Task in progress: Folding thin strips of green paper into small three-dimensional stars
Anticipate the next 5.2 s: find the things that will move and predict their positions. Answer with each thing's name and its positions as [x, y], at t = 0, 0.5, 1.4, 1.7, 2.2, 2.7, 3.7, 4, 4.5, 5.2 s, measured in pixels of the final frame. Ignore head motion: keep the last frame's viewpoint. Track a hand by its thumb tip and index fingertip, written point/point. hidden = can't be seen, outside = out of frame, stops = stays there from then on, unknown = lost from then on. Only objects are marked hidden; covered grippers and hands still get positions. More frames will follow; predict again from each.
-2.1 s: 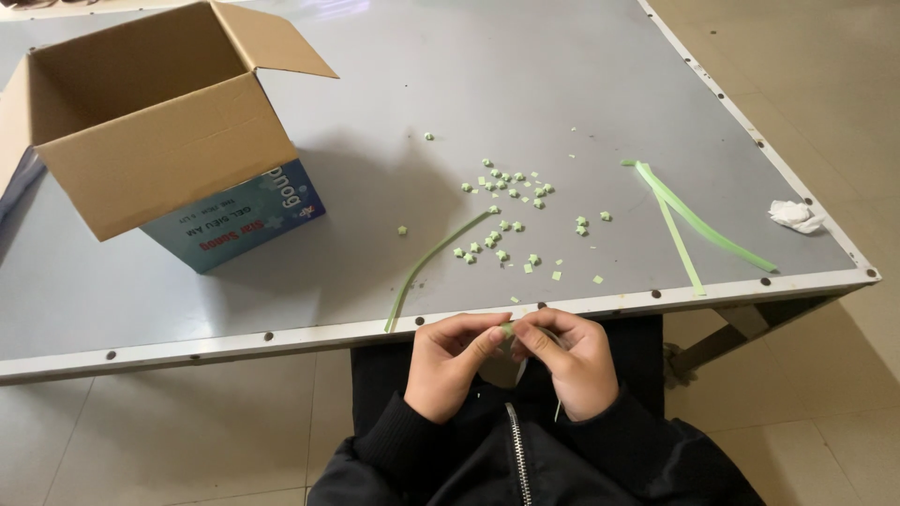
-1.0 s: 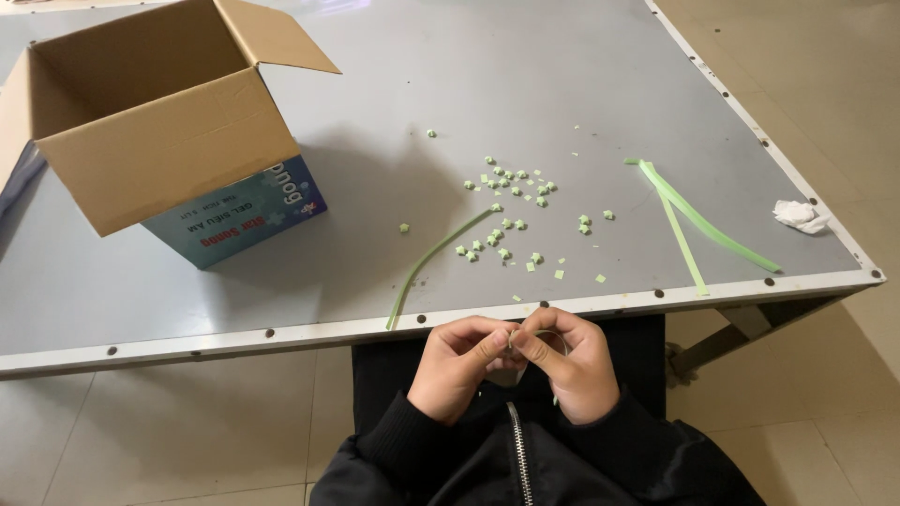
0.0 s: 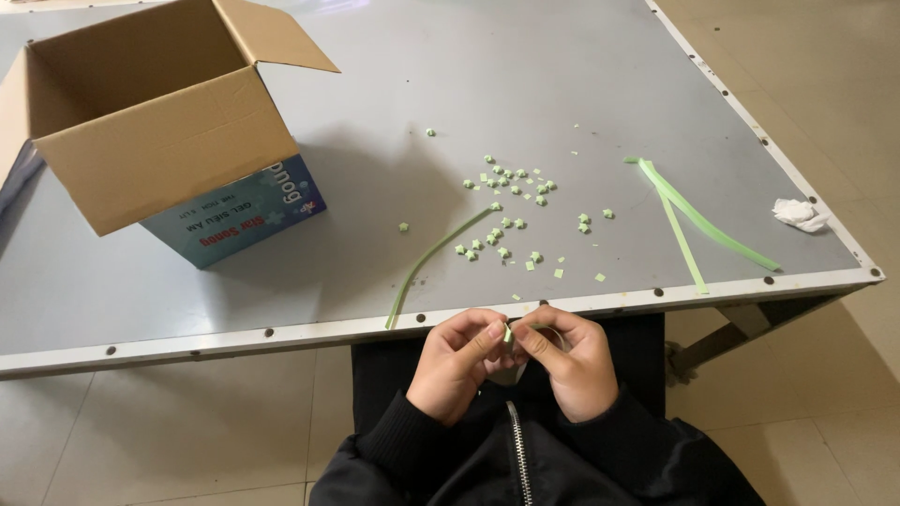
left hand: [500, 327]/[505, 326] [504, 331]/[509, 314] [505, 335]/[509, 327] [511, 335]/[523, 320] [495, 315]/[503, 311] [499, 325]/[506, 329] [501, 329]/[507, 321] [504, 337]/[516, 321] [498, 322]/[508, 322] [511, 335]/[521, 326]
right hand: [514, 328]/[512, 339] [524, 320]/[519, 329] [518, 327]/[516, 342] [516, 326]/[530, 339] [518, 319]/[514, 329] [515, 327]/[510, 337] [516, 324]/[512, 340] [514, 338]/[521, 347] [519, 323]/[514, 338] [515, 330]/[529, 337]

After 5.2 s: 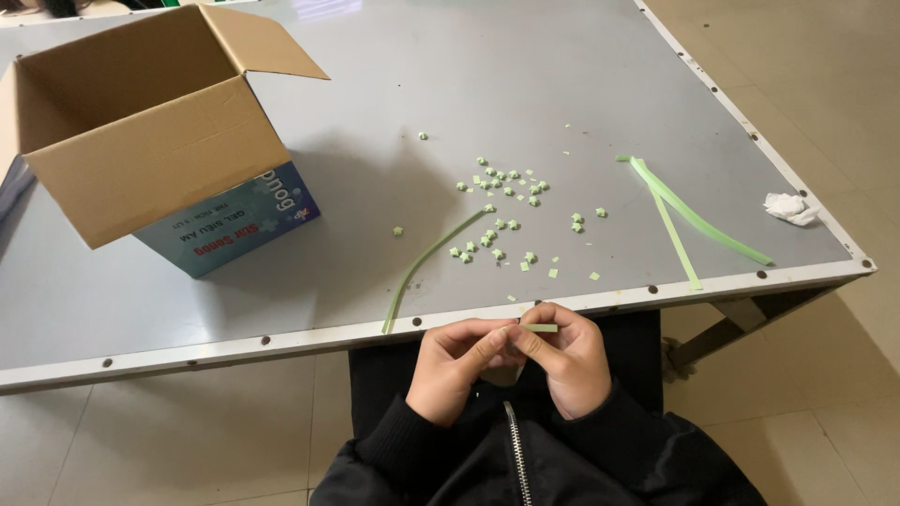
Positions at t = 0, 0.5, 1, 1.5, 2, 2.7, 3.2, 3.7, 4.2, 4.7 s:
left hand: [505, 335]/[514, 326] [499, 331]/[503, 321] [499, 336]/[506, 334] [501, 334]/[519, 316] [491, 321]/[497, 317] [492, 323]/[495, 319] [502, 331]/[509, 317] [498, 330]/[503, 324] [498, 335]/[503, 335] [502, 347]/[526, 318]

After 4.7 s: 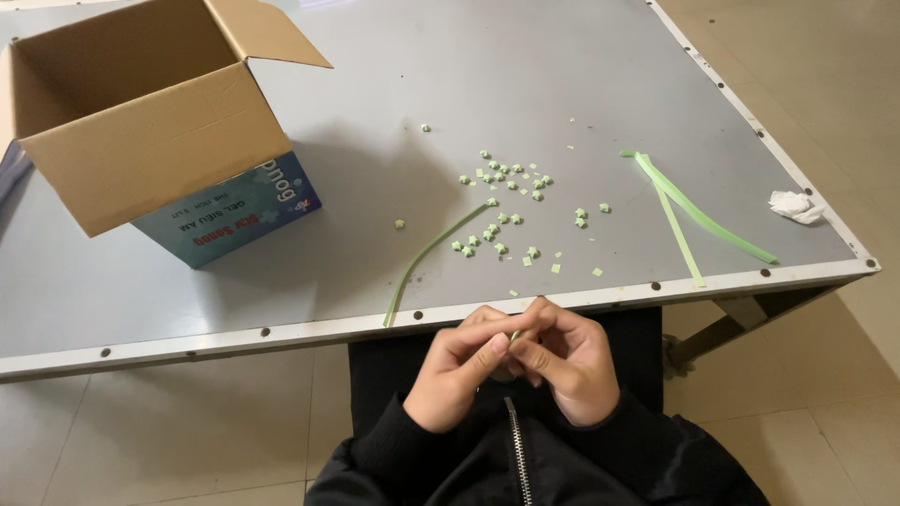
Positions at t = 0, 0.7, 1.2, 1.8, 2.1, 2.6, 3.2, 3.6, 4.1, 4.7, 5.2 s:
green folded paper star: [512, 339] [507, 324] [513, 334] [507, 356] [507, 357] [510, 348] [514, 341] [515, 341] [511, 345] [500, 339] [512, 338]
left hand: [506, 342]/[530, 314] [500, 326]/[495, 303] [503, 334]/[503, 323] [504, 363]/[496, 361] [502, 355]/[489, 360] [503, 342]/[491, 351] [499, 345]/[502, 329] [506, 338]/[511, 354] [509, 345]/[513, 353] [510, 345]/[506, 352] [496, 339]/[495, 331]
right hand: [513, 343]/[518, 348] [518, 329]/[511, 309] [508, 341]/[510, 321] [502, 362]/[500, 347] [500, 365]/[504, 349] [504, 354]/[508, 338] [510, 348]/[513, 331] [510, 349]/[514, 331] [511, 347]/[509, 332] [509, 346]/[502, 325] [516, 342]/[511, 324]

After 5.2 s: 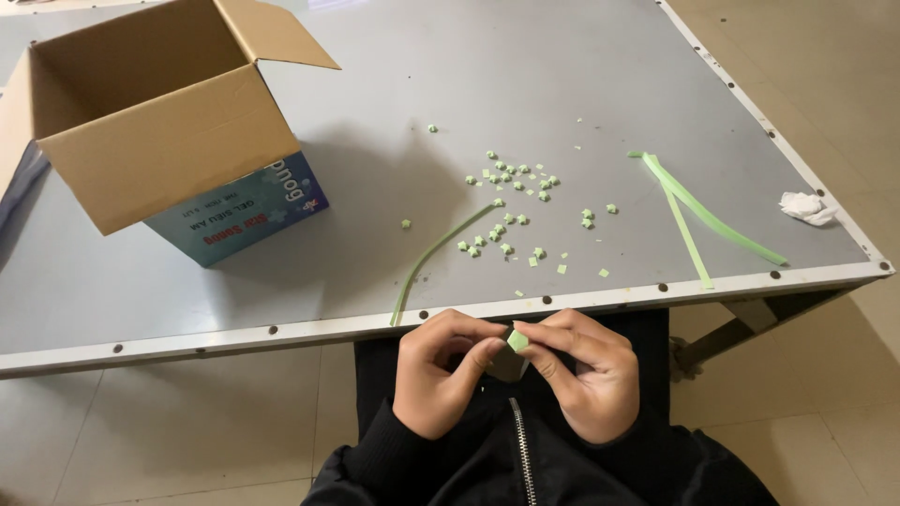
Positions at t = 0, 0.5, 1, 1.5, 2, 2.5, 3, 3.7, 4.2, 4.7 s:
green folded paper star: [517, 340] [509, 341] [504, 347] [513, 345] [513, 347] [517, 346] [517, 350] [526, 361] stops
left hand: [501, 341]/[500, 333] [506, 341]/[503, 349] [510, 352]/[500, 362] [502, 343]/[500, 343] [499, 340]/[500, 347] [498, 337]/[501, 350] [498, 340]/[499, 353] [512, 355]/[511, 359] [510, 357]/[512, 362] [505, 354]/[507, 360]
right hand: [521, 344]/[516, 326] [512, 343]/[510, 329] [507, 355]/[504, 342] [512, 352]/[516, 340] [511, 352]/[514, 339] [513, 352]/[515, 338] [513, 360]/[516, 347] [517, 373]/[522, 355] [516, 372]/[523, 356] [513, 377]/[516, 352]

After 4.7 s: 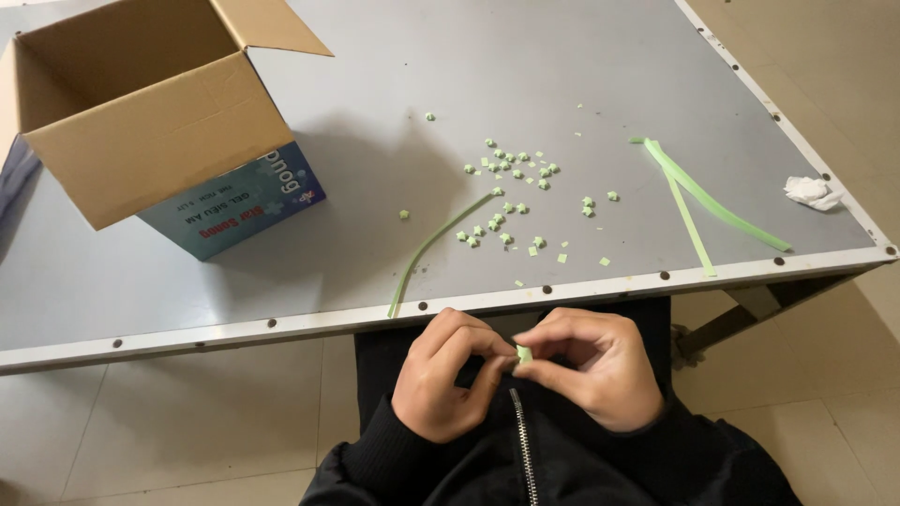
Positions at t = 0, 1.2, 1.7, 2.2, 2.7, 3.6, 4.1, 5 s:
green folded paper star: [523, 356] [526, 352] [532, 357] [530, 354] [526, 344] [497, 267] stops
green paper strip: [426, 245] [426, 245] [426, 245] [426, 245] [438, 234] [449, 224] [516, 220] [526, 294]
left hand: [503, 346]/[505, 353] [511, 346]/[511, 354] [520, 355]/[520, 358] [515, 347]/[516, 357] [487, 330]/[509, 335] [466, 227]/[449, 217] [514, 223]/[512, 226] [480, 283]/[555, 263]
right hand: [512, 370]/[515, 344] [519, 370]/[520, 347] [530, 372]/[527, 350] [524, 369]/[527, 352] [522, 357]/[526, 339] [577, 319]/[567, 304] [560, 310]/[548, 286] [553, 291]/[537, 292]

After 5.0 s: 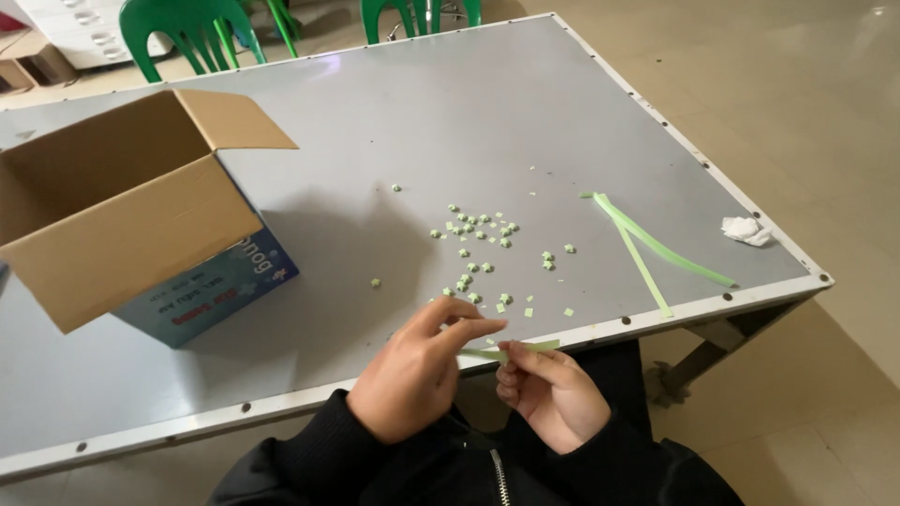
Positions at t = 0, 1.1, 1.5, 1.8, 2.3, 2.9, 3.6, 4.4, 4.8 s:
green paper strip: [485, 354] [419, 342] [451, 344] [452, 345] [475, 342] [472, 332] [474, 355] [490, 372] [492, 370]
left hand: [436, 350]/[502, 325] [475, 329]/[477, 323] [479, 342]/[479, 327] [480, 345]/[479, 331] [495, 350]/[498, 341] [489, 340]/[494, 336] [469, 355]/[473, 375] [469, 378]/[468, 388] [476, 373]/[478, 369]
right hand: [513, 347]/[499, 350] [498, 381]/[504, 337] [514, 351]/[508, 336] [526, 343]/[517, 332] [525, 346]/[522, 346] [523, 340]/[518, 330] [499, 362]/[491, 353] [493, 375]/[485, 374] [489, 376]/[486, 376]

